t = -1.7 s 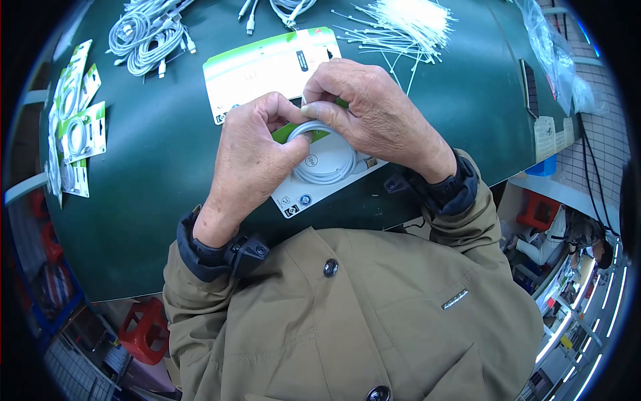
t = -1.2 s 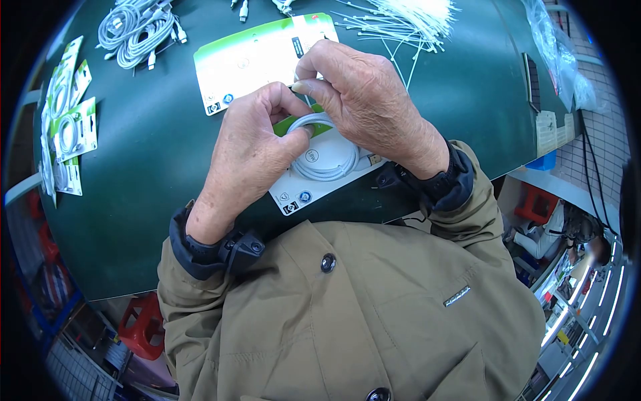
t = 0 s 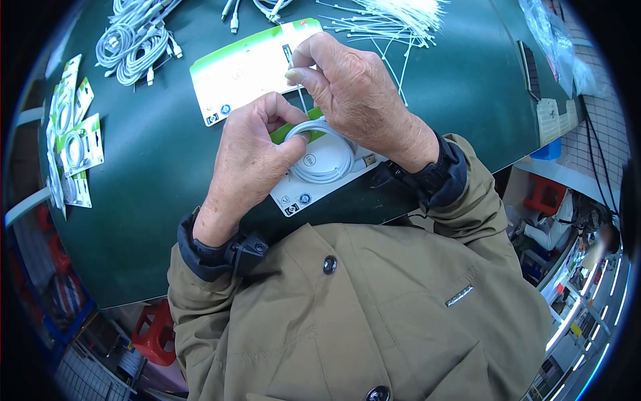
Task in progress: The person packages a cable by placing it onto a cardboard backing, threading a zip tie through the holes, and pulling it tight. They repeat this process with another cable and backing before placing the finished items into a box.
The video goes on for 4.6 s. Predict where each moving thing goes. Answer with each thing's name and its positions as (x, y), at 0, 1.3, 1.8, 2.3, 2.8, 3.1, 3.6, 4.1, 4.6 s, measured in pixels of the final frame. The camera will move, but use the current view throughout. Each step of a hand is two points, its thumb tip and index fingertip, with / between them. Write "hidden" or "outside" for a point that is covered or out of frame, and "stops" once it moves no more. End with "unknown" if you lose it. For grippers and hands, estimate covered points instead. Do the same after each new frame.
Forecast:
green and white backing card: (322, 162) (310, 156) (299, 154) (295, 154) (305, 152) (307, 146) (316, 140) (322, 126) (329, 131)
coiled white USB cable: (319, 152) (311, 148) (299, 145) (296, 147) (298, 151) (297, 150) (296, 143) (291, 140) (297, 146)
white zip tie: (301, 98) (299, 107) (298, 114) (294, 121) (286, 117) (289, 116) (283, 119) (273, 120) (282, 126)
left hand: (301, 137)/(300, 126) (295, 132)/(302, 115) (279, 132)/(290, 111) (275, 133)/(288, 112) (288, 131)/(287, 116) (276, 133)/(287, 114) (276, 131)/(283, 112) (260, 127)/(269, 101) (268, 132)/(280, 106)
right hand: (289, 78)/(300, 67) (318, 133)/(298, 128) (316, 129)/(301, 129) (305, 134)/(299, 131) (302, 135)/(279, 129) (309, 137)/(293, 132) (334, 77)/(330, 34) (319, 161)/(289, 97) (329, 155)/(299, 97)

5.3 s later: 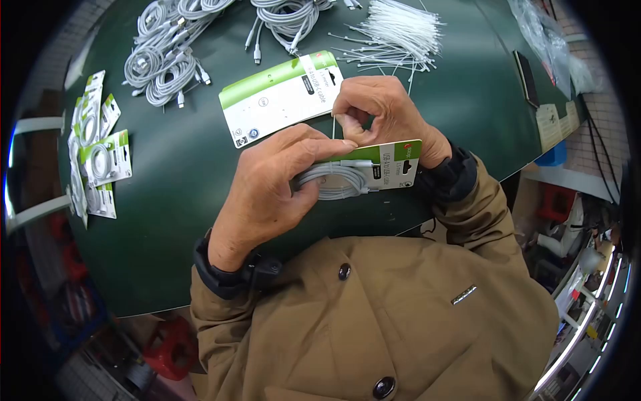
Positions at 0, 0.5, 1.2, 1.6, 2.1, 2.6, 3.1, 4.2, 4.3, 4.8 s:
green and white backing card: (356, 168) (372, 183) (331, 137) (328, 138) (330, 137) (318, 111) (321, 111) (331, 130) (332, 131) (339, 138)
coiled white USB cable: (333, 180) (347, 189) (312, 151) (308, 150) (321, 149) (308, 135) (311, 138) (329, 152) (330, 153) (336, 163)
white zip tie: (334, 128) (339, 143) (325, 116) hidden hidden hidden hidden hidden hidden hidden
left hand: (305, 180)/(341, 147) (339, 195)/(360, 168) (296, 149)/(310, 125) (299, 141)/(296, 121) (311, 144)/(303, 142) (284, 130)/(277, 115) (300, 116)/(283, 103) (327, 134)/(325, 117) (328, 133)/(326, 118) (340, 150)/(347, 136)
right hand: (346, 120)/(348, 115) (350, 129)/(353, 126) (366, 88)/(361, 77) (345, 123)/(342, 113) (347, 125)/(353, 116) (358, 81)/(369, 31) (345, 92)/(343, 76) (347, 94)/(343, 76) (348, 93)/(345, 76) (359, 88)/(353, 74)

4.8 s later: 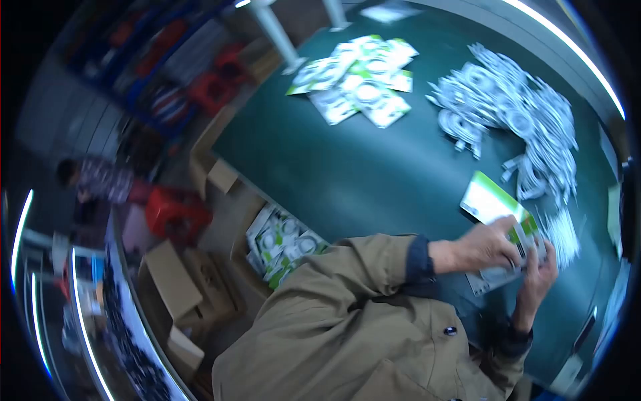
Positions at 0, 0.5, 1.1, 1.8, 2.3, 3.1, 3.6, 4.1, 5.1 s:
green and white backing card: (506, 261) (498, 258) (485, 253) (488, 270) (487, 258) (540, 252) (529, 247) (530, 239) (519, 243)
coiled white USB cable: (498, 269) (494, 268) (476, 254) (485, 262) (486, 263) (539, 258) (529, 252) (528, 249) (517, 244)
left hand: (505, 265)/(515, 262) (498, 269)/(511, 247) (464, 246)/(468, 228) (478, 253)/(467, 214) (483, 261)/(481, 249) (542, 248)/(541, 237) (534, 241)/(535, 229) (529, 227)/(532, 212) (524, 228)/(524, 221)
right hand: (532, 248)/(535, 240) (529, 240)/(529, 231) (490, 261)/(514, 236) (496, 264)/(505, 257) (504, 249)/(505, 234) (553, 253)/(551, 245) (544, 244)/(542, 237) (532, 244)/(541, 241) (530, 238)/(534, 231)

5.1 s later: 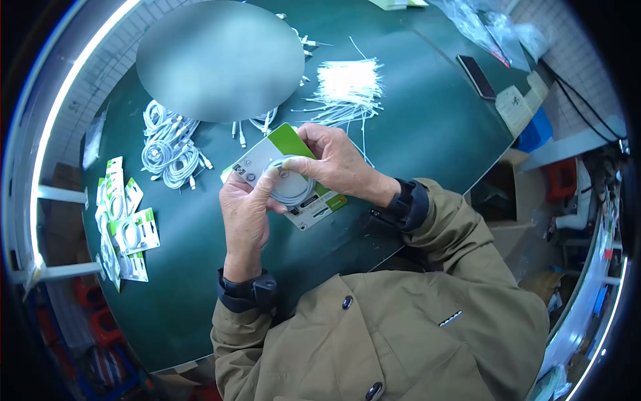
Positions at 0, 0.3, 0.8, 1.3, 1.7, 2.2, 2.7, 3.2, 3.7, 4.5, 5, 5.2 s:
green and white backing card: (290, 178) (265, 173) (297, 186) (232, 195) (231, 178) (218, 176) (245, 166) (259, 168) (256, 171) (254, 170) (261, 173) (293, 194)
coiled white USB cable: (290, 181) (273, 182) (297, 198) hidden hidden hidden hidden hidden hidden hidden hidden hidden
white zip tie: hidden hidden hidden hidden hidden hidden (225, 131) (241, 126) (240, 138) (239, 139) (253, 146) (258, 149)
white zip tie: hidden hidden hidden hidden hidden hidden (321, 133) (321, 146) (317, 173) (314, 168) (305, 173) (313, 162)
left hand: (273, 169)/(272, 160) (257, 173)/(250, 164) (304, 205)/(296, 196) (254, 196)/(240, 199) (249, 170)/(229, 180) (246, 177)/(228, 188) (261, 177)/(239, 179) (273, 179)/(254, 179) (282, 184)/(262, 187) (280, 184)/(262, 187) (289, 189)/(276, 187) (284, 195)/(283, 188)
right hand: (290, 162)/(290, 148) (342, 136)/(339, 121) (363, 142)/(359, 137) (324, 155)/(317, 137) (309, 143)/(319, 131) (324, 98)/(322, 97) (308, 125)/(300, 116) (307, 142)/(300, 134) (298, 180)/(293, 169) (296, 181)/(294, 169) (299, 188)/(290, 180) (307, 183)/(298, 177)

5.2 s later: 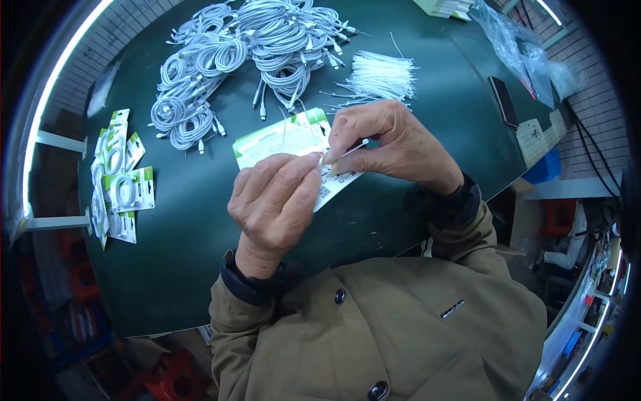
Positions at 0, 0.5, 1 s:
green and white backing card: (319, 180) (307, 161) (303, 170)
white zip tie: (348, 151) (360, 138) hidden
left hand: (309, 180)/(310, 172) (264, 140)/(272, 138) (277, 138)/(280, 131)
right hand: (337, 172)/(330, 163) (351, 102)/(344, 86) (310, 160)/(296, 156)

